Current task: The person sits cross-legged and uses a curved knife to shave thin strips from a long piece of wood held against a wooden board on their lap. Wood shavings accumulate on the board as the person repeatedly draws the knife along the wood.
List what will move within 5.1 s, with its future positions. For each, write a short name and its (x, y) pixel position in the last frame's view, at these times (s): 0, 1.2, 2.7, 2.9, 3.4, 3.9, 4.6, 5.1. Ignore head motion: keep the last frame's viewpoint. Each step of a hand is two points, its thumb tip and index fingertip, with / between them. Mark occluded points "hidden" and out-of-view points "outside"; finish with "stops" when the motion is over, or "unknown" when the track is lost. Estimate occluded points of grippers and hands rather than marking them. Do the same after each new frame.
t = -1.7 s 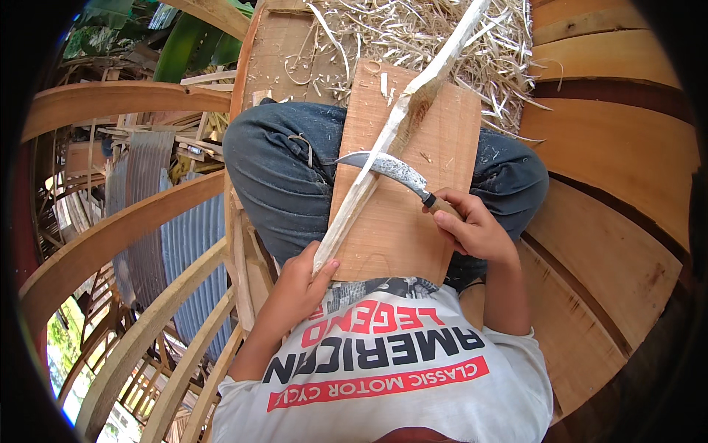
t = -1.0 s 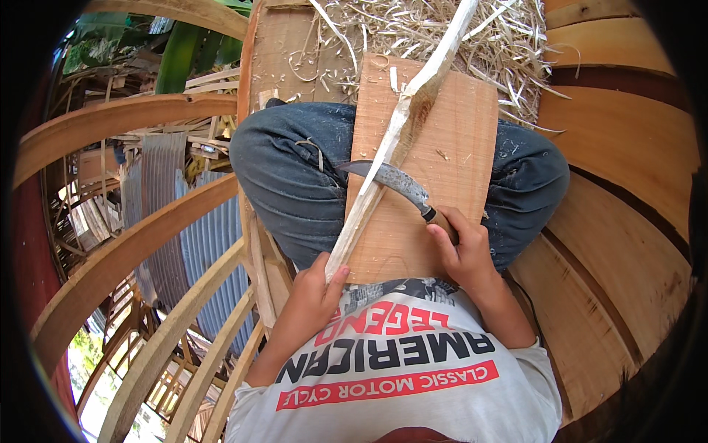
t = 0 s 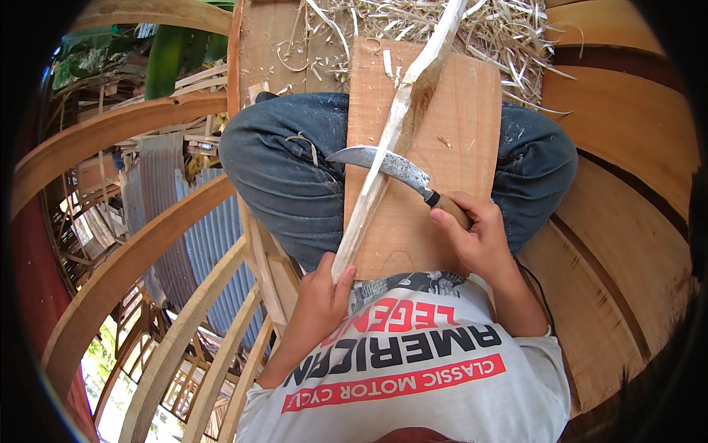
curved knife with wooden handle: (407, 173) (394, 196) (424, 164) (419, 166) (413, 170) (428, 158) (419, 162) (425, 158)
right hand: (435, 216)/(440, 211) (436, 218)/(439, 218) (438, 219)/(440, 219) (438, 218)/(440, 216) (440, 216)/(444, 219) (446, 208)/(449, 211) (442, 212)/(435, 206) (454, 202)/(435, 217)

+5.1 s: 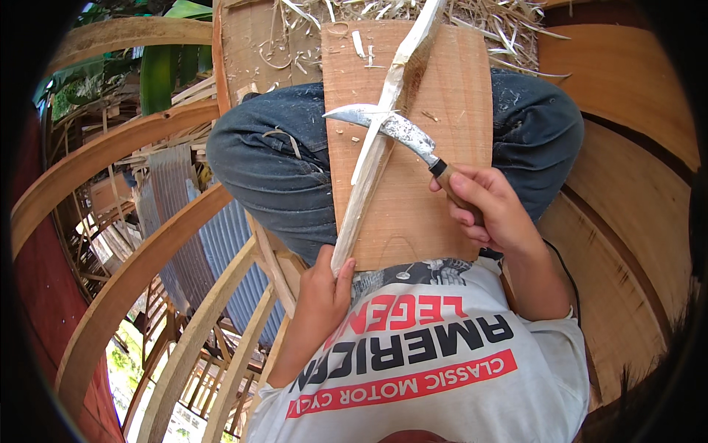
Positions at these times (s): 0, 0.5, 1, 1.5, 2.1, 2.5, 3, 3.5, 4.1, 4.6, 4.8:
curved knife with wooden handle: (412, 136) (422, 136) (406, 148) (425, 130) (405, 147) (430, 126) (429, 120) (441, 124) (503, 83) (415, 151) (412, 161)
long carved wooden stick: (398, 95) (405, 93) (402, 94) (406, 87) (403, 93) (407, 85) (407, 88) (411, 91) (414, 99) stops
right hand: (448, 179)/(430, 198) (452, 186)/(437, 190) (442, 192)/(427, 206) (449, 180)/(440, 182) (440, 193)/(424, 210) (458, 174)/(439, 193) (457, 169)/(448, 169) (461, 186)/(444, 204) (498, 144)/(486, 146) (452, 195)/(436, 211) (467, 181)/(448, 196)

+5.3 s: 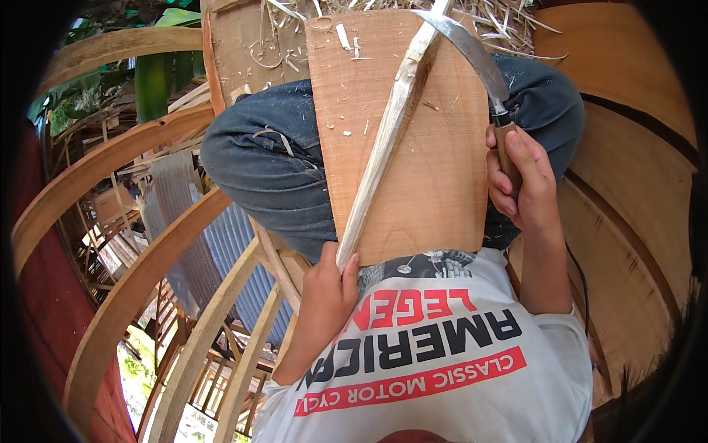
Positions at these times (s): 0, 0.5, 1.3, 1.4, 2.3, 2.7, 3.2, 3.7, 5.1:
curved knife with wooden handle: (490, 74) (460, 81) (415, 182) (406, 178) (426, 81) (413, 141) (490, 24) (417, 154) (440, 75)
long carved wooden stick: (407, 86) (408, 92) (389, 91) (388, 89) (391, 99) (398, 90) (403, 102) (398, 89) (390, 102)
left hand: (355, 255)/(343, 257) (348, 256)/(339, 253) (349, 256)/(337, 249) (349, 257)/(341, 250) (349, 253)/(346, 248) (351, 253)/(335, 252) (353, 259)/(336, 256) (354, 246)/(334, 241) (355, 245)/(336, 239)
right hand: (493, 142)/(475, 151) (481, 135)/(469, 128) (421, 197)/(461, 195) (415, 194)/(457, 192) (428, 101)/(485, 115) (424, 154)/(471, 156) (487, 50)/(525, 91) (421, 168)/(471, 174) (443, 94)/(499, 118)

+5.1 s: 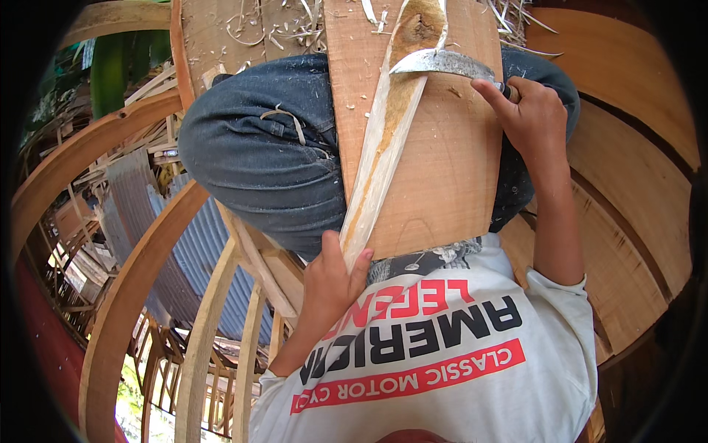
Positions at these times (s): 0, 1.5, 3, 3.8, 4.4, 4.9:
curved knife with wooden handle: (464, 65) (443, 53) (461, 69) (487, 34) (510, 55) (438, 88)
long carved wooden stick: (403, 89) (377, 74) (393, 69) (385, 63) (382, 51) (393, 47)
left hand: (369, 248)/(344, 242) (353, 243)/(352, 231) (349, 239)/(341, 206) (351, 235)/(342, 205) (356, 224)/(342, 207) (360, 219)/(339, 220)
right hand: (471, 86)/(515, 114) (444, 93)/(483, 105) (476, 149)/(473, 109) (491, 116)/(487, 78) (510, 109)/(499, 94) (458, 118)/(480, 117)

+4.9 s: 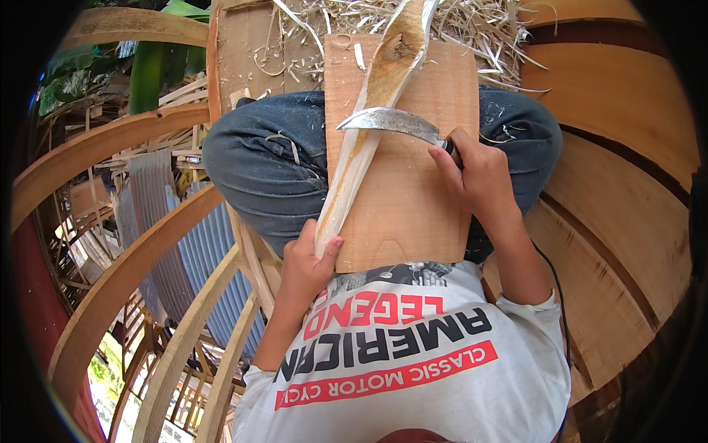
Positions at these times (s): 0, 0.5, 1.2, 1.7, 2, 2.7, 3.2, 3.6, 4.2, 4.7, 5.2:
curved knife with wooden handle: (414, 125) (437, 78) (441, 73) (412, 133) (398, 136) (429, 89) (391, 134) (402, 118) (401, 103) (430, 79) (418, 96)
long carved wooden stick: (382, 89) (381, 102) (381, 99) (380, 95) (377, 96) (375, 99) (373, 95) (371, 90) (370, 97) (380, 98) (385, 100)
right hand: (429, 151)/(451, 151) (442, 100)/(480, 111) (439, 103)/(479, 115) (428, 128)/(468, 136) (417, 134)/(456, 140) (440, 148)/(428, 148) (436, 149)/(426, 152) (433, 155)/(422, 153) (434, 143)/(422, 144) (447, 140)/(435, 138) (448, 143)/(437, 141)

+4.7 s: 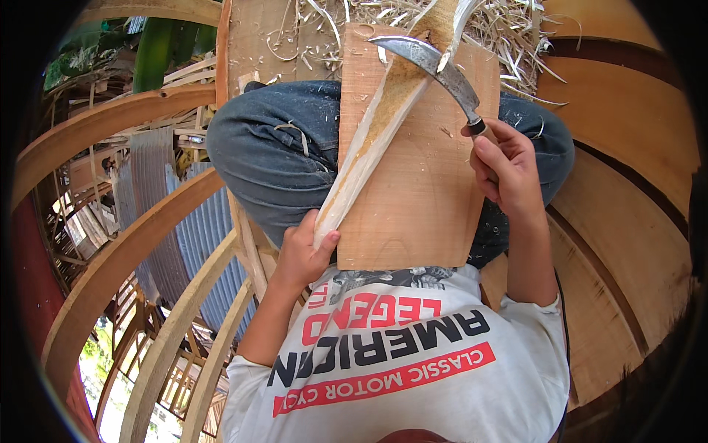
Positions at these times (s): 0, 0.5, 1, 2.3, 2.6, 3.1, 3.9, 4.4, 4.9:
curved knife with wooden handle: (455, 81) (439, 97) (463, 81) (548, 71) (557, 81) hidden (409, 157) (398, 140) (445, 76)
long carved wooden stick: (398, 93) (403, 96) (408, 85) (401, 88) (395, 70) (412, 51) (404, 66) (393, 71) (394, 71)
right hand: (466, 146)/(453, 142) (466, 149)/(455, 145) (474, 138)/(467, 128) (536, 125)/(522, 121) (545, 125)/(523, 113) unknown

